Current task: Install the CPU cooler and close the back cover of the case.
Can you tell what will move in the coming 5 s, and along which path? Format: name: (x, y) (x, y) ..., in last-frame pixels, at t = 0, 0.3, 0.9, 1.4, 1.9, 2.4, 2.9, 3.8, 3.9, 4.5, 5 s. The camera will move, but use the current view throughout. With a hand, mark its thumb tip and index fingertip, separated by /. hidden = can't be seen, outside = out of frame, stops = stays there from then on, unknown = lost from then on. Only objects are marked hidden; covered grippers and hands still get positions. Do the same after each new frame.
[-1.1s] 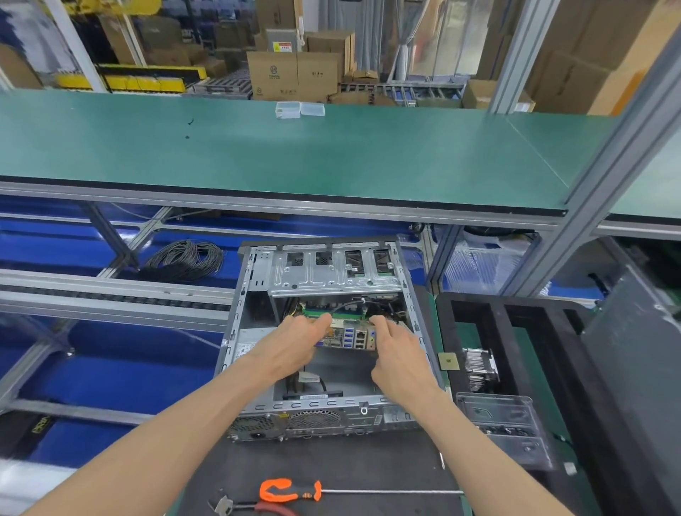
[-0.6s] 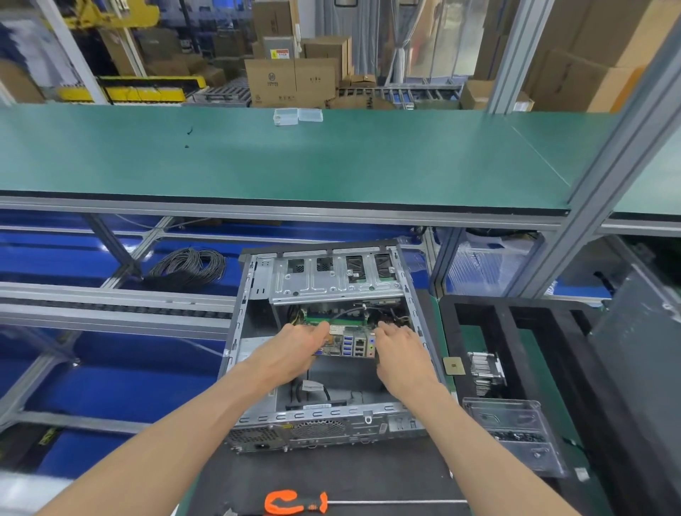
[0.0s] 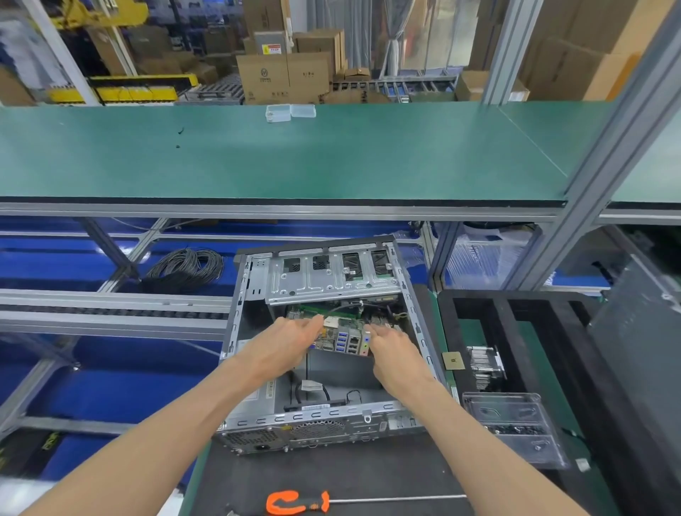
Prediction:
green motherboard: (338, 333) (338, 328) (325, 322) (318, 324) (337, 297) (411, 294) (546, 305) (595, 314) (596, 313) (598, 309) (588, 323)
left hand: (302, 340)/(308, 333) (301, 329)/(307, 323) (294, 320)/(290, 315) (283, 319)/(277, 305) (285, 272)/(276, 244) (375, 292)/(355, 270) (531, 306)/(513, 277) (471, 302)/(487, 262) (466, 297)/(464, 294) (406, 335)/(393, 348) (424, 317)/(418, 306)
right hand: (386, 351)/(367, 319) (386, 347)/(372, 334) (375, 347)/(365, 335) (370, 343)/(367, 339) (407, 301)/(417, 295) (503, 323)/(522, 324) (674, 361)/outside outside outside outside (636, 335)/(651, 332)

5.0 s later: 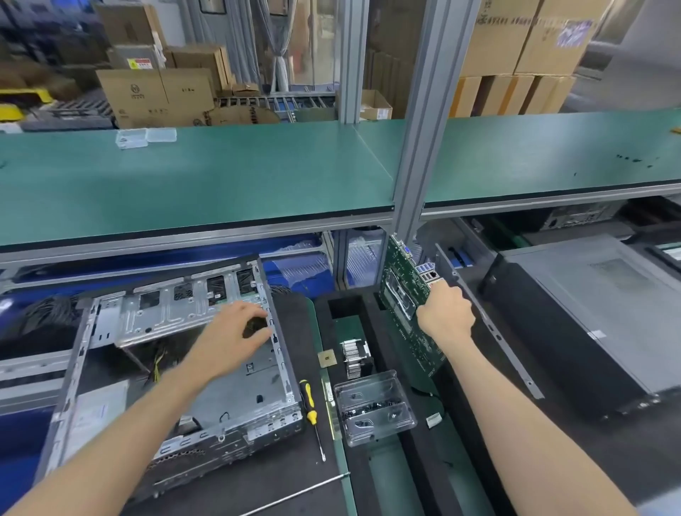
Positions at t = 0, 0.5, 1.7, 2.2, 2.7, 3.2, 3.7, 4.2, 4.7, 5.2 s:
green motherboard: (411, 303) (415, 324) (394, 329) (396, 339) stops
open metal computer case: (176, 375) (176, 375) (176, 375) (176, 375) (183, 375) (190, 383) (186, 387) (189, 385) (186, 390) (177, 402)
left hand: (269, 328)/(267, 318) (274, 348)/(267, 325) (279, 346)/(272, 321) (159, 342)/(143, 326) (78, 379)/(63, 389) (106, 368)/(81, 371) (85, 379)/(76, 372) (117, 371)/(98, 353) (126, 388)/(125, 363) (157, 472)/(168, 423)
right hand: (429, 307)/(435, 303) (424, 320)/(429, 314) (377, 344)/(381, 335) (272, 316)/(288, 312) (272, 347)/(278, 321) (278, 355)/(295, 322) (283, 367)/(292, 334) (286, 363)/(297, 328) (281, 364)/(299, 334) (286, 424)/(300, 398)

